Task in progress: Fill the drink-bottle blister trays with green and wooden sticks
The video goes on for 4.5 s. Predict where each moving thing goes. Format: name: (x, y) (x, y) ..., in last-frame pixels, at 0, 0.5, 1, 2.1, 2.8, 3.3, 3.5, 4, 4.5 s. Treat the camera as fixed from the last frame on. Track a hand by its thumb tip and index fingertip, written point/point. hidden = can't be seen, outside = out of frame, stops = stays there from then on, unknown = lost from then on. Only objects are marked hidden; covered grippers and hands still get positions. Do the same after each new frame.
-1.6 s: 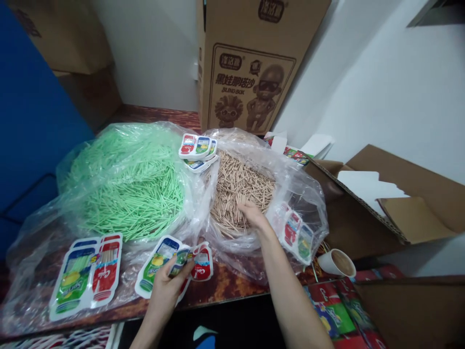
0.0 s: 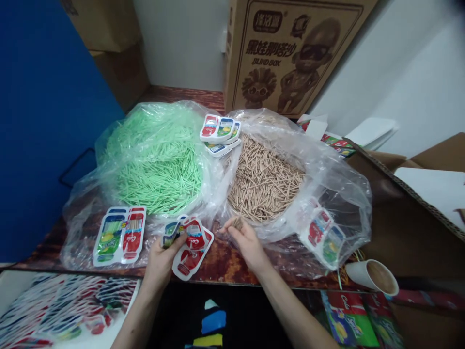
green and red twin drink-bottle pack: (185, 234) (183, 236) (183, 234) (194, 238) (195, 241) (201, 240) (208, 241) (208, 239) (207, 235)
bunch of wooden sticks: (235, 225) (227, 238) (231, 237) (265, 205) (254, 217) (249, 219) (249, 215) (224, 214) (223, 219)
left hand: (187, 236)/(185, 233) (185, 238)/(182, 234) (185, 237)/(183, 233) (195, 239)/(191, 233) (198, 242)/(193, 239) (204, 241)/(201, 241) (211, 241)/(208, 245) (211, 239)/(209, 243) (207, 236)/(207, 241)
right hand: (230, 226)/(228, 226) (223, 237)/(217, 241) (225, 234)/(219, 237) (261, 203)/(253, 199) (252, 216)/(245, 213) (249, 217)/(241, 216) (249, 207)/(245, 208) (227, 201)/(226, 202) (223, 220)/(220, 205)

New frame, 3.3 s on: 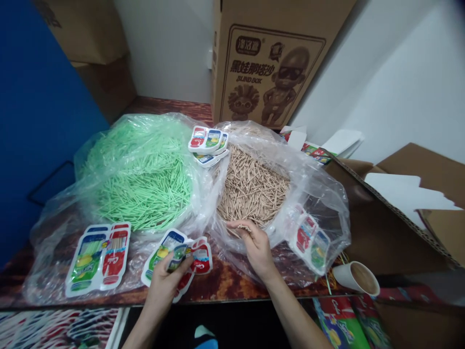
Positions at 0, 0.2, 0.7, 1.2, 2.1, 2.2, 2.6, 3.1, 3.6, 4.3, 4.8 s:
green and red twin drink-bottle pack: (190, 257) (199, 256) (201, 254) (200, 249) (127, 265) (105, 263) (110, 252) (104, 254) (98, 257) (95, 260) (95, 260)
bunch of wooden sticks: (239, 231) (239, 227) (213, 227) (213, 233) hidden hidden hidden hidden hidden hidden hidden
bunch of green sticks: hidden hidden hidden hidden hidden hidden hidden hidden (174, 189) (169, 216) (173, 209)
left hand: (194, 257)/(191, 257) (201, 257)/(198, 261) (201, 255)/(199, 258) (196, 251)/(197, 256) (114, 266)/(113, 259) (92, 264)/(90, 260) (87, 251)/(72, 242) (85, 258)/(67, 249) (115, 249)/(94, 236) (168, 201)/(173, 193) (154, 232)/(151, 219)
right hand: (238, 228)/(231, 227) (239, 219)/(234, 220) (216, 214)/(215, 215) (213, 234)/(210, 218) (183, 234)/(176, 233) (176, 222)/(171, 227) (170, 221)/(169, 222) (167, 222)/(167, 223) (173, 193)/(174, 197) (159, 223)/(165, 227) (167, 207)/(169, 211)

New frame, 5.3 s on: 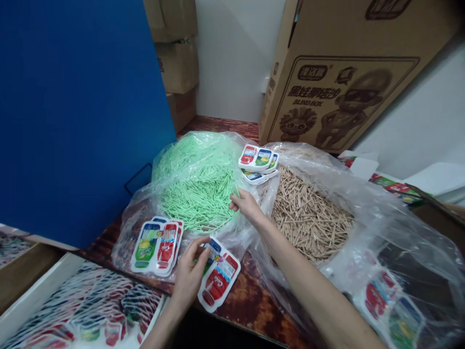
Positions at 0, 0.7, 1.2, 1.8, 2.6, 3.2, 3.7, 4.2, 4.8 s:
green and red twin drink-bottle pack: (214, 273) (216, 272) (215, 273) (213, 269) (211, 275) (241, 295) (253, 270) (259, 285) (254, 296)
bunch of green sticks: (235, 196) (250, 272) (251, 275) (251, 275) (252, 273) (261, 245) (252, 253) hidden hidden
left hand: (209, 248)/(210, 239) (210, 252)/(213, 245) (207, 257)/(203, 245) (202, 251)/(201, 246) (200, 255)/(202, 253) (236, 265)/(238, 268) (240, 258)/(242, 255) (250, 276)/(248, 266) (258, 296)/(250, 287)
right hand: (229, 200)/(232, 204) (243, 270)/(239, 275) (245, 272)/(237, 277) (245, 272)/(237, 277) (245, 271)/(238, 275) (256, 236)/(254, 241) (257, 264)/(251, 255) (264, 268)/(251, 253) (263, 278)/(274, 294)

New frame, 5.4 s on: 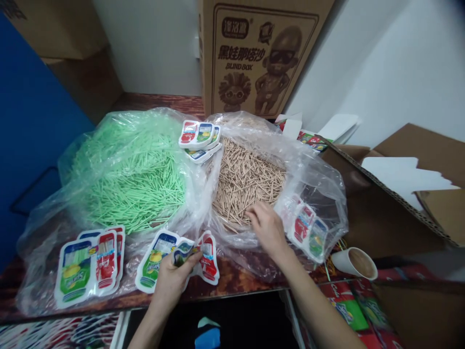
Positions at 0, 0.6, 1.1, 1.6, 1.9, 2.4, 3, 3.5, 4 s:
green and red twin drink-bottle pack: (196, 257) (192, 259) (238, 272) (234, 271) (232, 271) (231, 273) (231, 271) (234, 279) (180, 278)
bunch of wooden sticks: hidden hidden hidden hidden (248, 202) (255, 189) (265, 173) (248, 197) (217, 244)
left hand: (202, 254)/(200, 258) (197, 255)/(193, 262) (237, 266)/(241, 270) unknown
right hand: (246, 216)/(244, 221) (248, 222)/(248, 224) (245, 228)/(247, 224) (247, 219)/(246, 222) (246, 201)/(249, 207) (252, 185)/(248, 180) (258, 176)/(258, 171) (241, 196)/(242, 195) (213, 244)/(208, 245)

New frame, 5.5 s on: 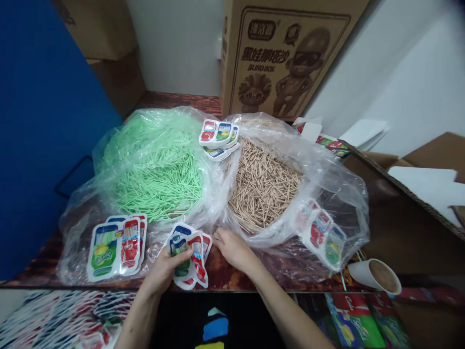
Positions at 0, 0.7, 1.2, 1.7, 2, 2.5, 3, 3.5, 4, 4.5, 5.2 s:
green and red twin drink-bottle pack: (189, 257) (189, 255) (189, 257) (188, 254) (184, 254) (185, 250) (190, 250) (207, 250) (218, 251) (211, 245) (176, 249)
bunch of wooden sticks: (219, 239) (266, 208) (264, 205) (236, 227) (228, 242) (229, 242) (229, 240) (233, 238) (237, 218) (220, 234) hidden
left hand: (195, 251)/(193, 245) (196, 250)/(194, 246) (196, 250)/(193, 244) (193, 249)/(192, 242) (189, 248)/(186, 240) (188, 247)/(187, 242) (196, 249)/(194, 246) (209, 250)/(209, 250) (220, 249)/(216, 252) (212, 244)/(210, 247) (166, 249)/(165, 252)
right hand: (216, 237)/(216, 242) (261, 205)/(260, 200) (259, 201)/(260, 201) (235, 226)/(230, 223) (222, 243)/(216, 245) (223, 241)/(215, 244) (223, 240)/(216, 243) (227, 236)/(219, 239) (238, 211)/(236, 213) (224, 232)/(218, 222) (206, 239)/(197, 233)

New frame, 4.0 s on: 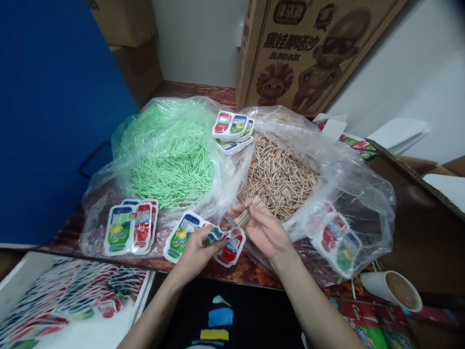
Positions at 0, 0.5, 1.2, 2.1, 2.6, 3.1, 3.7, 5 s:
green and red twin drink-bottle pack: (224, 243) (218, 237) (184, 236) (120, 225) (118, 229) stops
bunch of wooden sticks: (247, 212) (229, 226) hidden hidden hidden hidden hidden hidden
bunch of green sticks: hidden hidden hidden hidden (204, 173) (204, 170) (225, 232) (233, 236)
left hand: (227, 242)/(223, 244) (220, 235)/(217, 238) (176, 235)/(174, 238) (117, 215)/(99, 202) (183, 219)/(186, 209) (182, 188)/(180, 178) (186, 218)/(190, 212) (181, 226)/(179, 226)
right hand: (249, 205)/(246, 208) (233, 225)/(227, 215) (215, 230)/(206, 223) (200, 185)/(201, 185) (198, 169)/(197, 172) (196, 174)/(200, 177) (220, 231)/(216, 236) (225, 234)/(217, 238)

